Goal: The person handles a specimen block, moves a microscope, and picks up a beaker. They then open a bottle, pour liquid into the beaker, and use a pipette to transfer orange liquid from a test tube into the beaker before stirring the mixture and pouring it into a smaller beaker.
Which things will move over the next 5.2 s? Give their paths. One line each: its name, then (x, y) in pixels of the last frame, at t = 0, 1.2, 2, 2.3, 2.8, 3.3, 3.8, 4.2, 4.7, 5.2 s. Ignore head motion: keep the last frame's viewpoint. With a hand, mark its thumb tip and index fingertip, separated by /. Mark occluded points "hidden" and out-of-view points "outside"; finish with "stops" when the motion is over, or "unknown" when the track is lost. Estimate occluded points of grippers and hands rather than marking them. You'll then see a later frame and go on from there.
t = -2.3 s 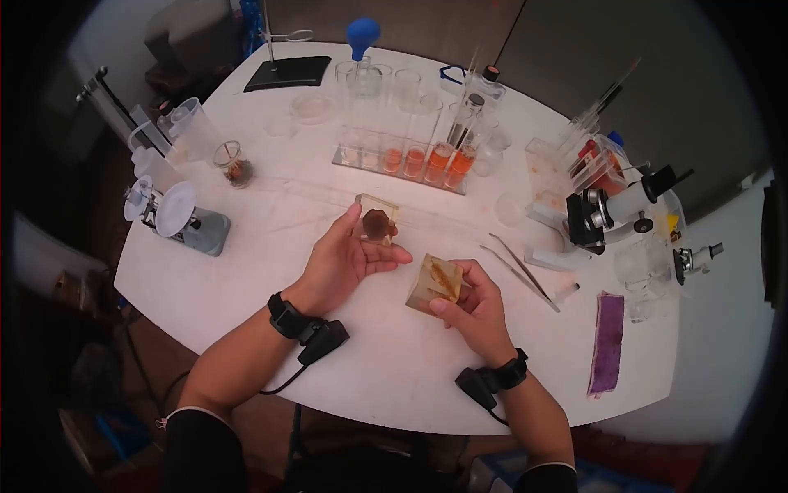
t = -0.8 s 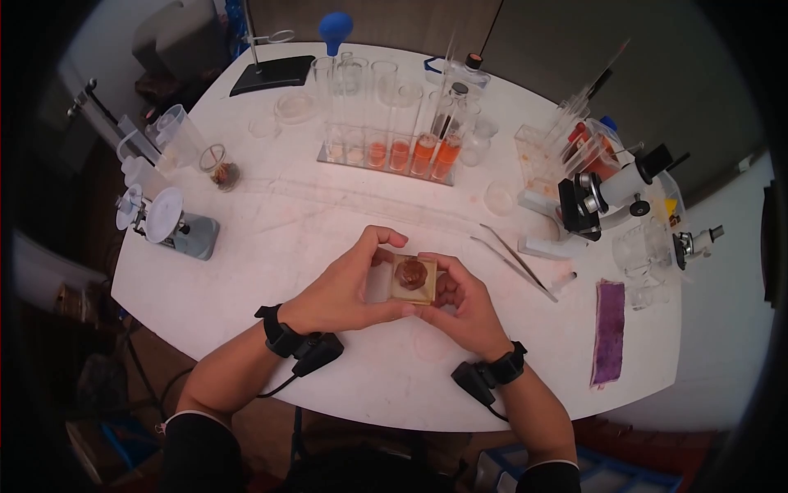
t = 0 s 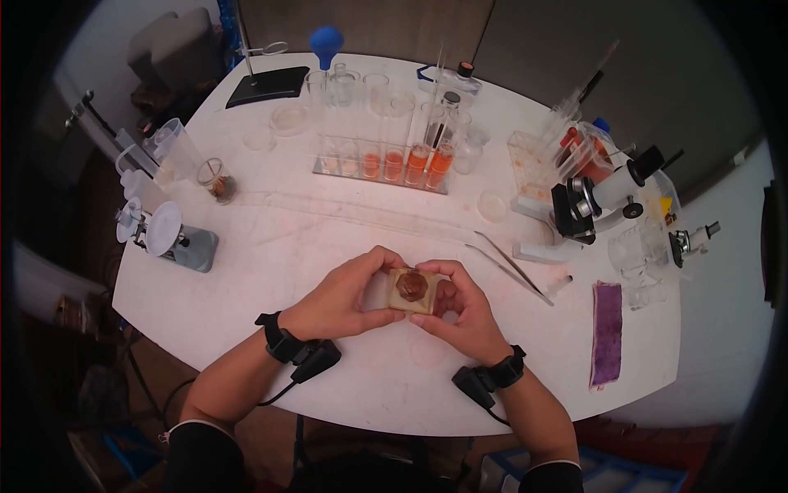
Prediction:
resin block with round brown specimen: (412, 288) (407, 287) (409, 285) (411, 285) (410, 285) (416, 293) (447, 346) (453, 339) (468, 323) (468, 321)
resin block with long yellow specimen: (417, 303) (411, 302) (411, 300) (412, 300) (411, 300) (418, 310) (455, 355) (457, 342) (467, 329) (467, 327)
left hand: (400, 316)/(402, 271) (400, 315)/(403, 270) (405, 317)/(409, 268) (404, 318)/(411, 267) (403, 316)/(409, 274) (415, 325)/(415, 285) (441, 367)/(433, 336) (447, 361)/(434, 330) (459, 346)/(437, 312) (457, 341)/(437, 314)
right hand: (415, 319)/(424, 272) (405, 319)/(414, 269) (411, 317)/(421, 269) (411, 317)/(421, 269) (412, 317)/(420, 272) (520, 491)/(507, 462) (502, 377)/(501, 369) (495, 319)/(492, 310) (488, 310)/(484, 300) (486, 309)/(481, 299)

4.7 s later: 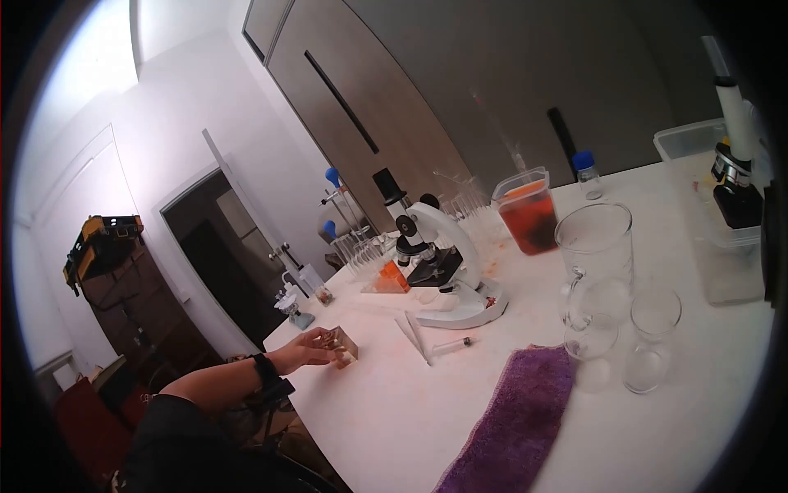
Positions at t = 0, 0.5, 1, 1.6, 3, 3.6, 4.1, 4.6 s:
resin block with round brown specimen: (339, 341) (339, 340) (339, 337) (335, 342) (343, 323) (338, 315) (338, 323) (338, 323)
resin block with long yellow specimen: (346, 352) (347, 351) (348, 348) (337, 354) (346, 334) stops
left hand: (333, 357)/(337, 338) (335, 354)/(335, 338) (334, 352)/(340, 334) (318, 342)/(337, 324) (321, 331)/(335, 313) (318, 321)/(329, 305) (285, 294)/(293, 264) (305, 321)/(319, 298)
right hand: (509, 426)/(521, 420) (505, 424)/(516, 418) (500, 407)/(514, 404) (468, 409)/(487, 414) (252, 355)/(266, 343) (315, 331)/(347, 302) (291, 314)/(305, 268) (312, 316)/(326, 280)

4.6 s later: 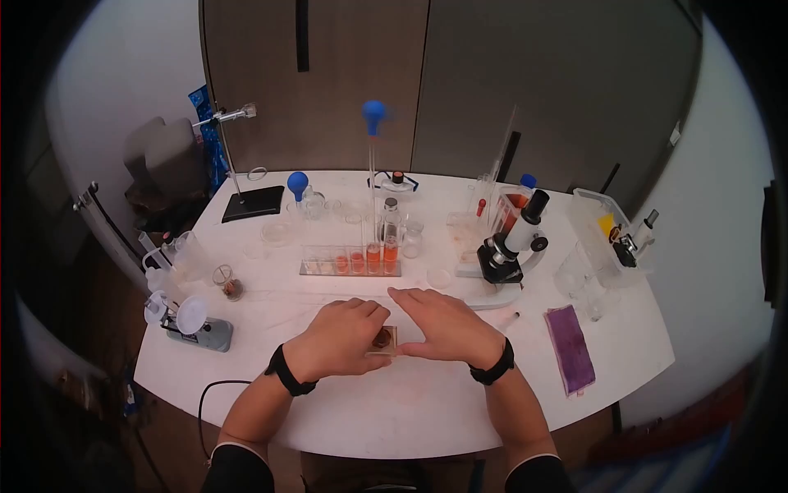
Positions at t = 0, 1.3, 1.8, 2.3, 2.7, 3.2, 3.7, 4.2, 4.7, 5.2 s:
resin block with round brown specimen: (384, 338) (571, 285) (547, 262) (545, 259) (546, 266) stops
resin block with long yellow specimen: (385, 349) (556, 299) (537, 277) stops
large glass beaker with handle: (575, 271) (575, 271) (575, 271) (575, 271) (575, 271) (575, 271) (585, 260) (573, 268) (586, 255) (574, 323)
left hand: (384, 359)/(383, 318) (327, 298)/(334, 300) stops
right hand: (404, 348)/(397, 290) (555, 292)/(570, 286) (534, 268)/(552, 267) (532, 266)/(557, 257) (549, 287)/(570, 266) (582, 280)/(590, 277) (583, 270)/(576, 279) (583, 267)/(580, 281) (603, 249)/(597, 265) (605, 345)/(599, 375)

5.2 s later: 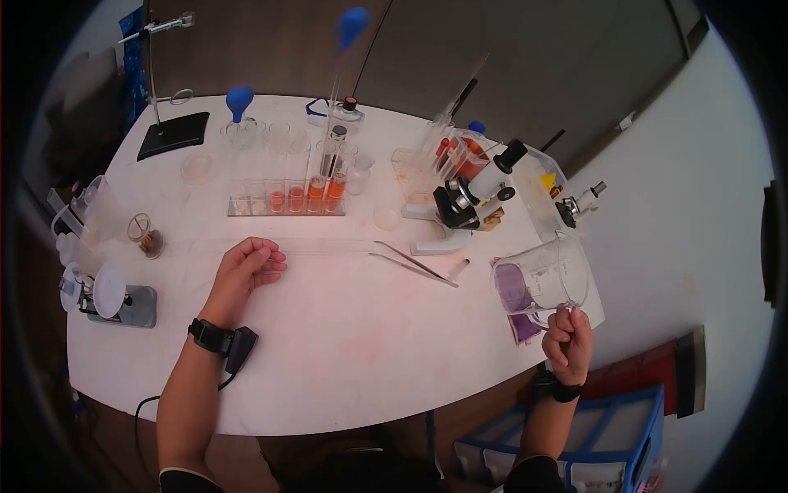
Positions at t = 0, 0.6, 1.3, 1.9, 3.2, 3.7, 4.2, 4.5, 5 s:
large glass beaker with handle: (542, 279) (337, 302) (303, 292) stops
small glass beaker: hidden hidden hidden (536, 244) (538, 257) (429, 291) (393, 288) stops
left hand: (266, 249)/(274, 250) (289, 319)/(306, 254) (287, 315)/(316, 263) (280, 290)/(317, 269) stops
right hand: (577, 304)/(571, 331) (388, 318)/(403, 343) (351, 313)/(366, 337) (345, 325)/(360, 340) (540, 258)/(544, 267) (425, 311)/(437, 307) (395, 308)/(403, 302) (406, 310)/(416, 290) (561, 251)/(576, 252)

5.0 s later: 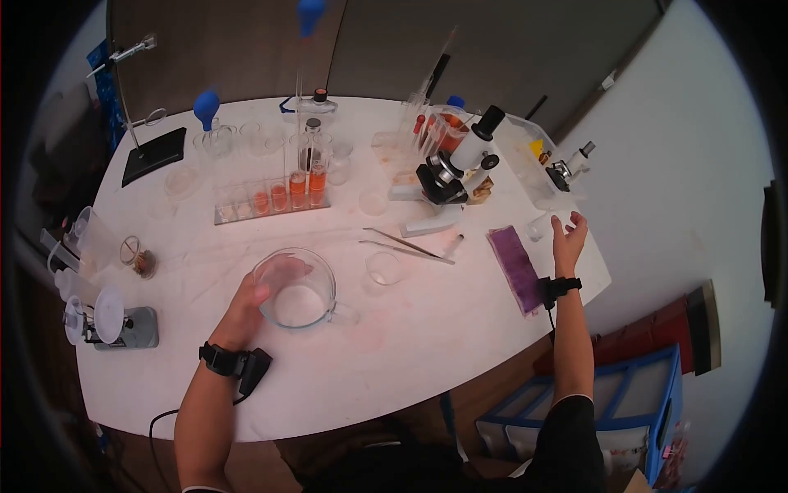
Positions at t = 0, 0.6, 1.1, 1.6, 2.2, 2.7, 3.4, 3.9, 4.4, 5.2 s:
small glass beaker: (383, 270) (383, 270) (383, 270) (383, 270) (383, 270) (383, 270) (383, 270) (383, 270) (367, 239) (360, 244)
small flared glass flask with spout: (542, 227) (544, 228) (545, 237) (442, 216) (324, 215) (309, 229) (317, 231) stops
right hand: (557, 215)/(572, 214) (544, 220)/(556, 222) (556, 227)/(561, 219) (448, 237)/(454, 188) (323, 224)/(336, 191) (307, 242)/(321, 211) (324, 253)/(329, 216) (385, 301)/(382, 253) (355, 261)/(359, 225) (347, 344)/(347, 333)

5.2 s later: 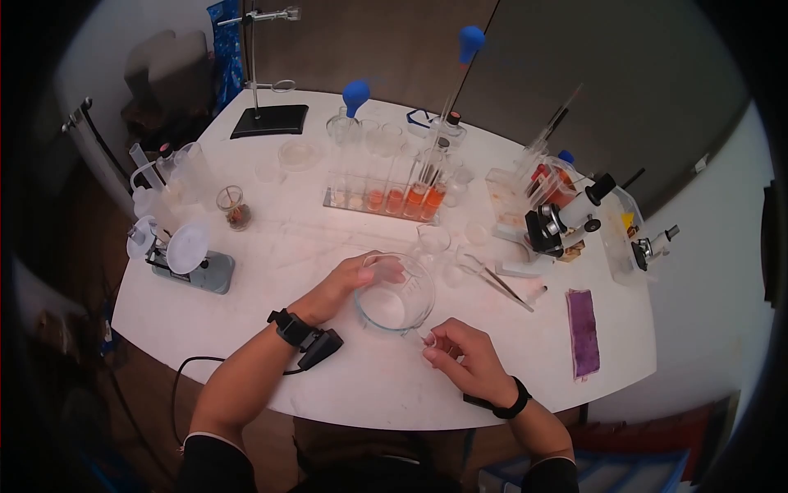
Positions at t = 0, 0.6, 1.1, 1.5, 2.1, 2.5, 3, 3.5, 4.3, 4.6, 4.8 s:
large glass beaker with handle: (394, 293) (343, 224) (343, 221) (354, 224) (362, 230) stops
small glass beaker: (454, 270) (454, 270) (454, 270) (469, 265) (464, 255) stops
long metal tweezers: (497, 281) (497, 281) (497, 281) (497, 281) (497, 281) (497, 281) (500, 277) (501, 283) (541, 320) (553, 316) (553, 314)
left hand: (373, 269)/(400, 267) (294, 212)/(333, 208) (308, 213)/(332, 206) (319, 216)/(346, 208) (330, 224)/(355, 212) stops
right hand: (429, 354)/(430, 344) (370, 280)/(377, 279) (474, 257)/(486, 239) (472, 280)/(487, 245) (457, 271)/(473, 242) (492, 280)/(505, 255) (507, 296)/(513, 289) (510, 301)/(516, 297) (549, 340)/(555, 335) (559, 338)/(566, 334) (558, 335)/(565, 332)

